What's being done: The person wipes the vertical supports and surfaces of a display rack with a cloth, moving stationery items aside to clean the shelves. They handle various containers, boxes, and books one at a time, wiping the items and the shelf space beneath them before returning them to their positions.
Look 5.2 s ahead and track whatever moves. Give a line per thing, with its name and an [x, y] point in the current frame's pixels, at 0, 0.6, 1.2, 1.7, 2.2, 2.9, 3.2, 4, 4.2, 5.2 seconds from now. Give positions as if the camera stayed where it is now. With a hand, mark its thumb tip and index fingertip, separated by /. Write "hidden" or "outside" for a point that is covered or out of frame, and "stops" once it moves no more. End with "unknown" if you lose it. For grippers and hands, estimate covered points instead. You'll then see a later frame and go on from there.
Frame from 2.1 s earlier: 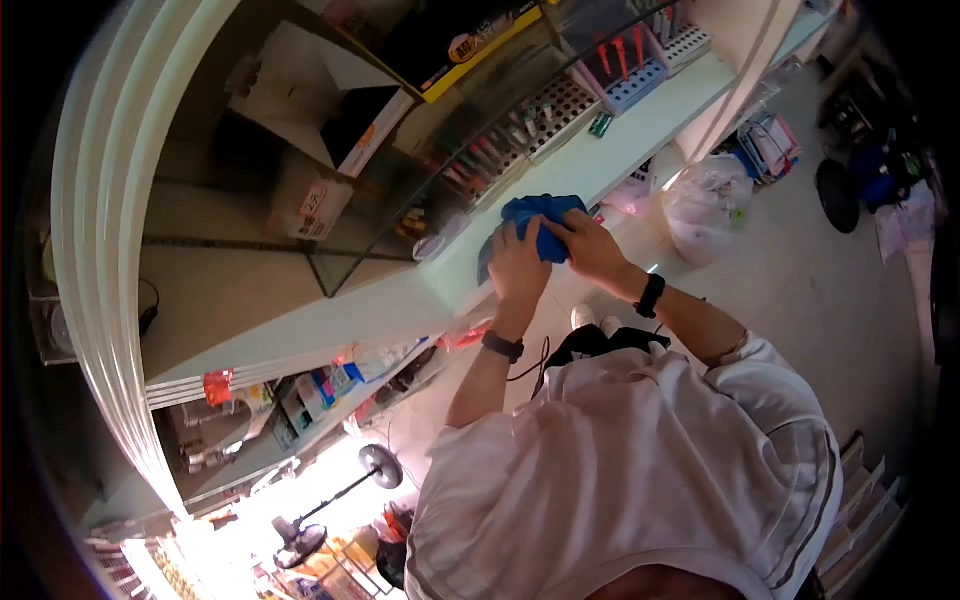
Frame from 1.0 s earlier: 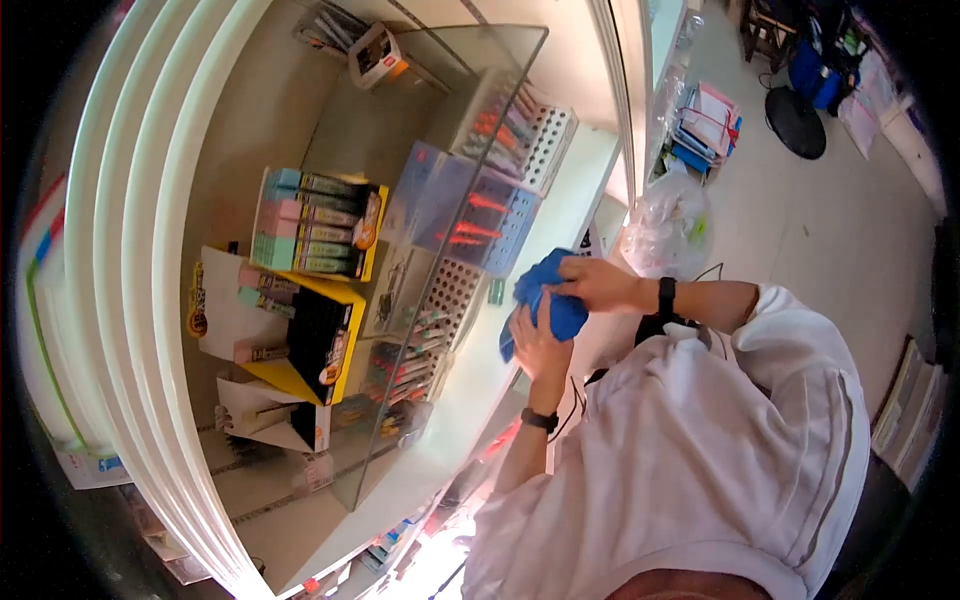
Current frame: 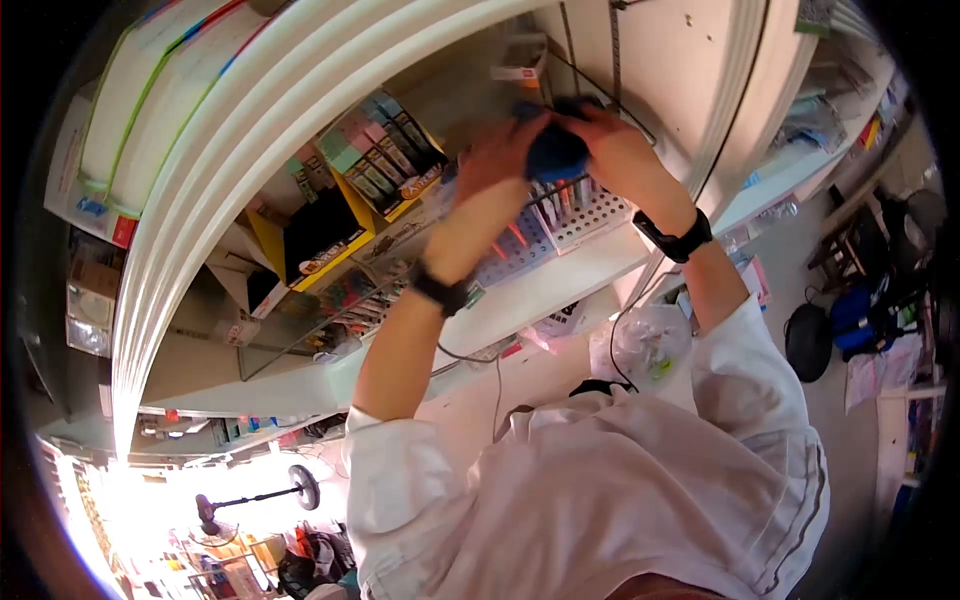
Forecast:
blue cleaning cloth: [555, 144] [531, 181] [655, 156] [694, 131] [698, 99] [534, 111] [531, 107] [552, 155] [547, 190] [265, 360]
left hand: [524, 167]/[540, 118] [498, 206]/[520, 155] [634, 194]/[636, 122] [670, 175]/[673, 114] [673, 136]/[673, 77] [496, 107]/[497, 72] [507, 100]/[506, 87] [521, 160]/[533, 132] [513, 212]/[528, 178] [260, 381]/[251, 351]
right hand: [590, 144]/[549, 113] [564, 175]/[533, 155] [683, 175]/[649, 120] [704, 155]/[689, 114] [714, 140]/[701, 83] [544, 111]/[510, 63] [535, 128]/[508, 85] [574, 155]/[546, 135] [582, 203]/[554, 183] [285, 364]/[266, 357]

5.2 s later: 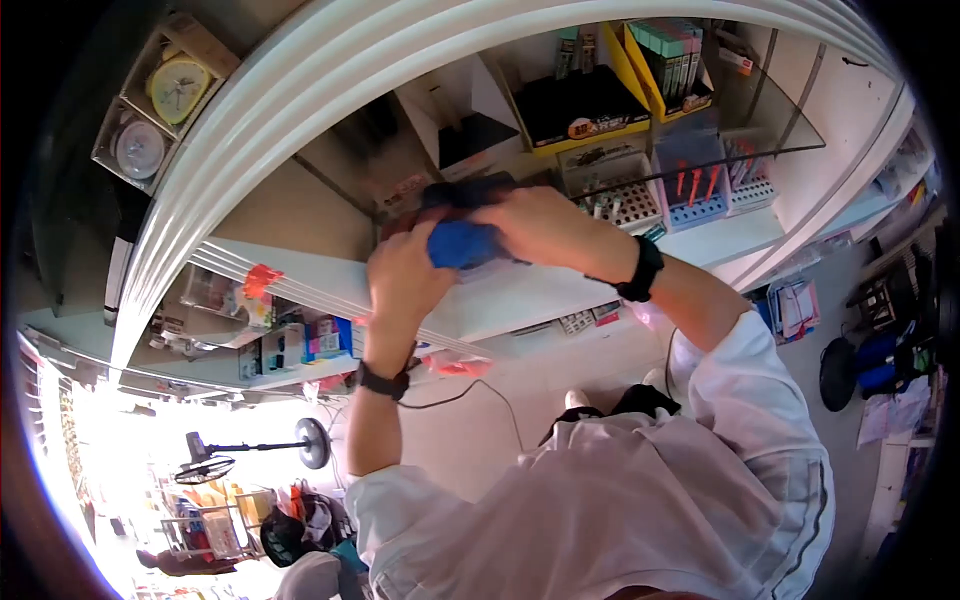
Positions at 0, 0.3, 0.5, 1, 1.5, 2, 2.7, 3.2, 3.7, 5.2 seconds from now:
blue cleaning cloth: [465, 228] [528, 264] [548, 309] [567, 285] [516, 310] [563, 299] [569, 286] [596, 279] [712, 251] [739, 239]
left hand: [435, 260]/[441, 212] [512, 285]/[515, 241] [532, 329]/[537, 294] [558, 298]/[562, 274] [508, 323]/[508, 301] [553, 310]/[554, 295] [558, 303]/[561, 279] [587, 294]/[588, 274] [701, 268]/[708, 245] [728, 255]/[735, 227]
right hand: [502, 237]/[470, 223] [569, 269]/[532, 247] [583, 323]/[548, 302] [582, 304]/[575, 285] [536, 319]/[513, 303] [578, 316]/[565, 296] [581, 305]/[566, 285] [612, 290]/[596, 272] [715, 270]/[713, 242] [743, 248]/[739, 226]

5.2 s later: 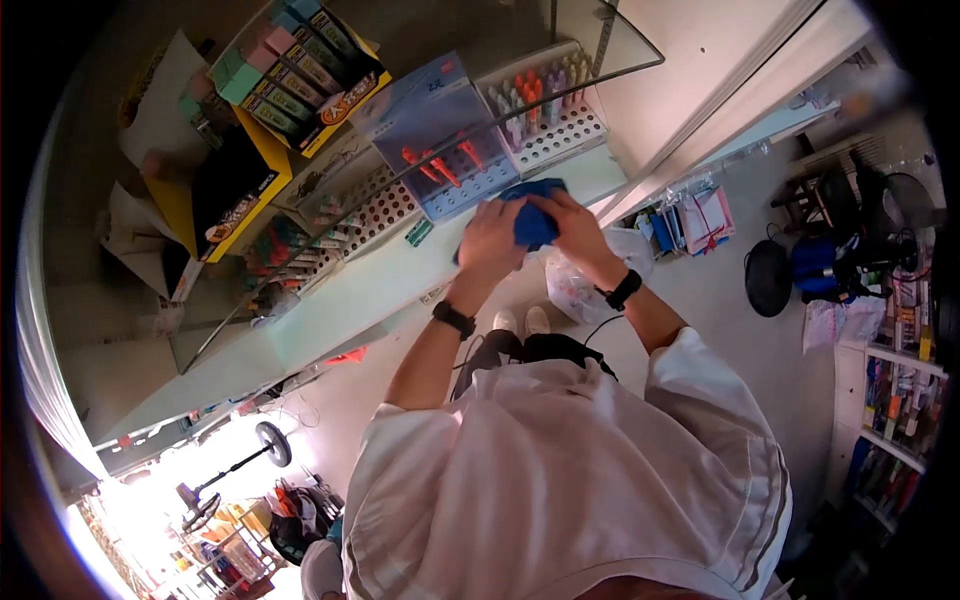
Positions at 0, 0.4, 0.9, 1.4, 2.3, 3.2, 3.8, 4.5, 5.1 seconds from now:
blue cleaning cloth: [534, 214] [579, 210] [524, 230] [669, 214] [783, 146] [743, 167] [740, 181] [788, 117] [768, 127]
left hand: [519, 240]/[522, 202] [567, 228]/[576, 199] [513, 256]/[521, 219] [641, 232]/[653, 191] [772, 161]/[798, 141] [730, 181]/[747, 161] [736, 201]/[746, 170] [785, 128]/[792, 113] [767, 146]/[768, 124]
right hand: [544, 224]/[532, 196] [592, 222]/[587, 201] [529, 251]/[522, 227] [680, 230]/[698, 194] [771, 170]/[790, 130] [745, 178]/[750, 147] [743, 197]/[737, 168] [791, 127]/[787, 113] [775, 141]/[769, 123]

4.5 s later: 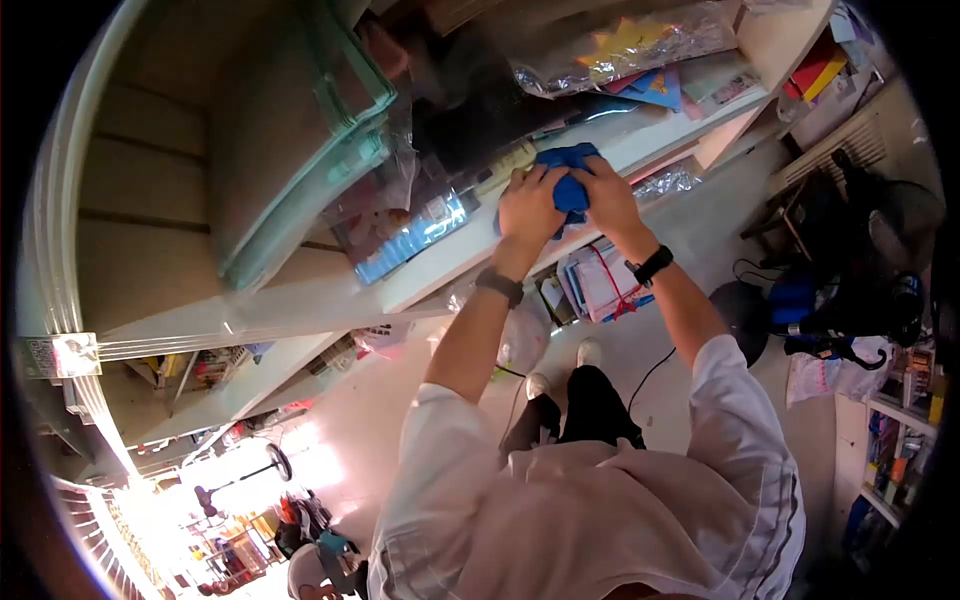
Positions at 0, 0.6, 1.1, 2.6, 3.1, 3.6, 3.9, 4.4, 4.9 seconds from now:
blue cleaning cloth: [566, 180] [504, 220] [521, 243] [601, 179] [603, 183] [654, 155] [617, 176] [626, 165] [628, 171]
left hand: [557, 202]/[566, 172] [504, 249]/[498, 218] [512, 262]/[509, 240] [594, 208]/[590, 176] [598, 217]/[594, 183] [650, 174]/[646, 149] [619, 206]/[610, 176] [625, 185]/[617, 162] [624, 191]/[616, 167]
right hand: [582, 191]/[569, 171] [527, 234]/[504, 214] [543, 256]/[524, 239] [607, 197]/[594, 171] [620, 198]/[598, 174] [665, 172]/[647, 143] [631, 195]/[609, 170] [635, 186]/[618, 163] [639, 189]/[623, 162]

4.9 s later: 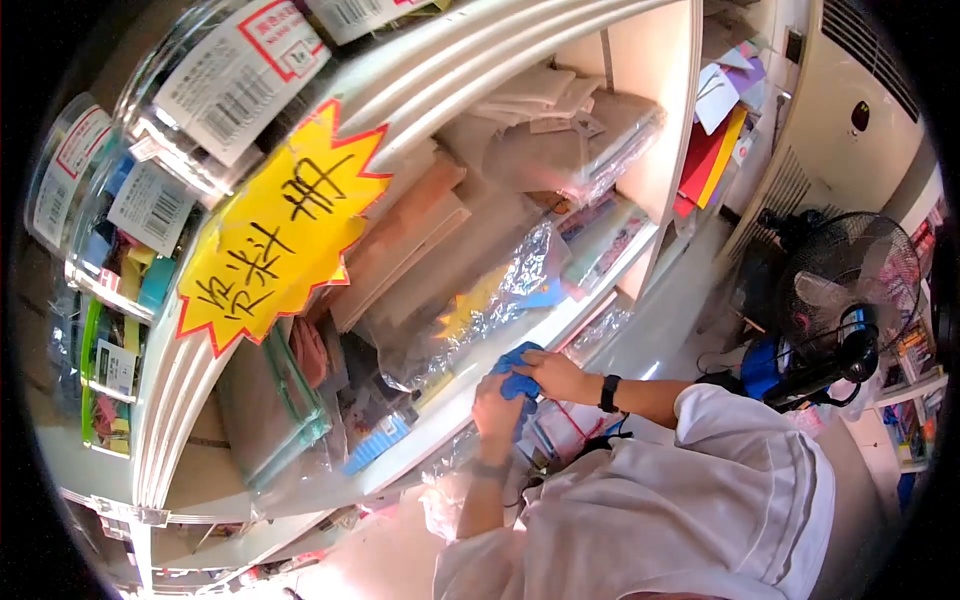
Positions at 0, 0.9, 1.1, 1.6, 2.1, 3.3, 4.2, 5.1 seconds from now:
blue cleaning cloth: [519, 375] [550, 342] [545, 354] [439, 445] [410, 463] [438, 548] [206, 549] [261, 537]
left hand: [518, 393]/[508, 376] [550, 359]/[543, 339] [545, 372]/[538, 352] [440, 461]/[431, 446] [411, 473]/[401, 465] [440, 565]/[425, 549] [224, 550]/[192, 552] [275, 539]/[244, 534]
right hand: [532, 386]/[514, 368] [562, 352]/[547, 331] [557, 362]/[541, 344] [455, 448]/[438, 438] [428, 464]/[404, 456] [464, 569]/[436, 530] [228, 548]/[194, 553] [282, 542]/[245, 536]

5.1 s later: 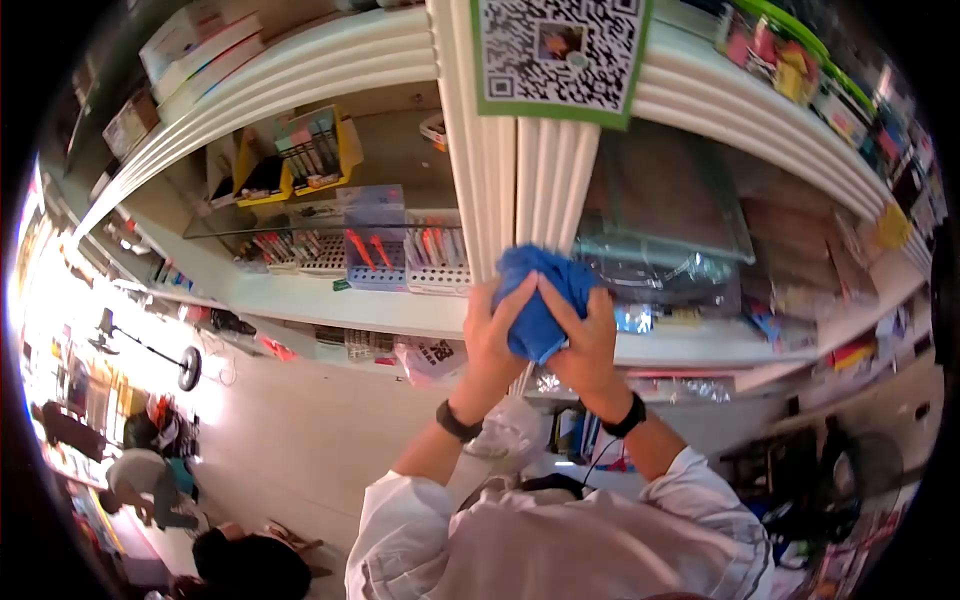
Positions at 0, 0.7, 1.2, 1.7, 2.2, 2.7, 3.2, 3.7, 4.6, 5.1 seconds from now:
blue cleaning cloth: [542, 300] [410, 275] [404, 184] [373, 214] [438, 199] [386, 201] [419, 210] [387, 197] [401, 200] [418, 210]
left hand: [543, 319]/[535, 276] [408, 299]/[395, 261] [391, 191]/[389, 164] [354, 194]/[361, 179] [430, 165]/[435, 164] [373, 167]/[379, 168] [409, 178]/[414, 173] [382, 161]/[386, 161] [393, 159]/[394, 158] [400, 187]/[408, 187]
right hand: [540, 329]/[538, 279] [425, 305]/[398, 260] [410, 189]/[412, 162] [376, 197]/[381, 176] [412, 176]/[434, 167] [381, 174]/[396, 163] [418, 181]/[427, 176] [388, 165]/[396, 155] [395, 165]/[404, 160] [411, 191]/[418, 173]

